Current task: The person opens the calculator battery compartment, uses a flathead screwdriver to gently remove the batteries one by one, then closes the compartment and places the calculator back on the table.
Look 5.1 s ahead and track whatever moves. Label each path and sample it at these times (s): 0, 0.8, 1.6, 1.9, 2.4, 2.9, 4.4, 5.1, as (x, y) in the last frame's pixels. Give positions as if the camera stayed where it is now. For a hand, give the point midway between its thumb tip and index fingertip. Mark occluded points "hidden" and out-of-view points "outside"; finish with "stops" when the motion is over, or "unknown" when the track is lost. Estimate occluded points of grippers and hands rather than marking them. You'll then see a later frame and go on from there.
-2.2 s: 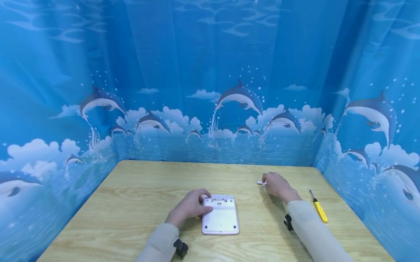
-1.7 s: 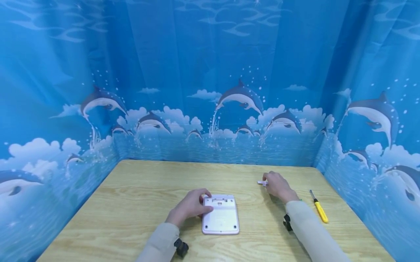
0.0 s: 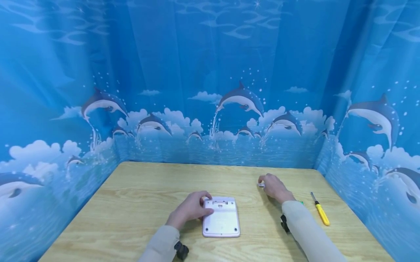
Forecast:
small white battery cover: (261, 185) (262, 186) (262, 186) (262, 186) (263, 187) (257, 187) (236, 191) (229, 194)
right hand: (262, 187) (262, 187) (262, 188) (262, 188) (262, 190) (255, 189) (234, 193) (228, 196)

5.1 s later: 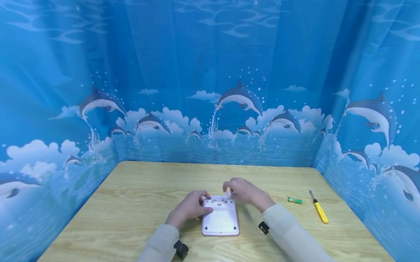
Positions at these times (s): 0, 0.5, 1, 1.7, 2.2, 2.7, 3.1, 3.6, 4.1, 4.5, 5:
small white battery cover: (228, 193) (223, 196) (217, 198) (215, 200) stops
right hand: (227, 195) (221, 198) (216, 201) (214, 203) stops

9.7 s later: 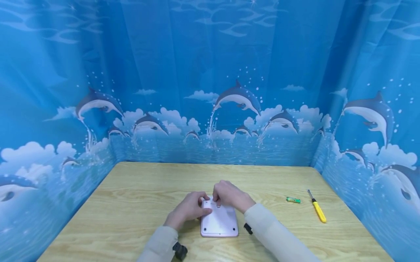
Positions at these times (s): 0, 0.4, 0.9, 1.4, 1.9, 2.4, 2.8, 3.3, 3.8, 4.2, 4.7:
right hand: (214, 203) (215, 204) (215, 203) (215, 203) (215, 203) (216, 204) (215, 204) (216, 202) (227, 198) (228, 200) (226, 203)

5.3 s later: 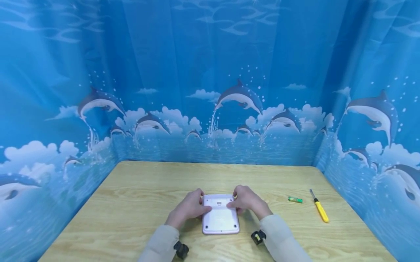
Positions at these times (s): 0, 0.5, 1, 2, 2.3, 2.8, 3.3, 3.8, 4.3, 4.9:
white and pink calculator: (220, 215) (220, 214) (219, 211) (218, 203) (217, 201) (218, 196) (219, 193) (219, 192) (222, 191) (223, 194)
left hand: (207, 204) (207, 210) (207, 203) (212, 194) (215, 192) (218, 190) (219, 191) (220, 190) (221, 193) (225, 197)
right hand: (230, 203) (230, 204) (230, 202) (226, 202) (226, 202) (224, 199) (223, 193) (225, 191) (229, 182) (228, 180)

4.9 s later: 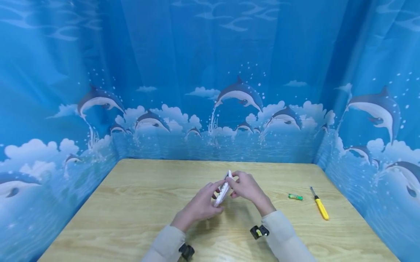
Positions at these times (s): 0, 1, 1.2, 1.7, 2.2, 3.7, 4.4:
left hand: (225, 195) (228, 203) (227, 199) (217, 191) (211, 189) (208, 191) (207, 192)

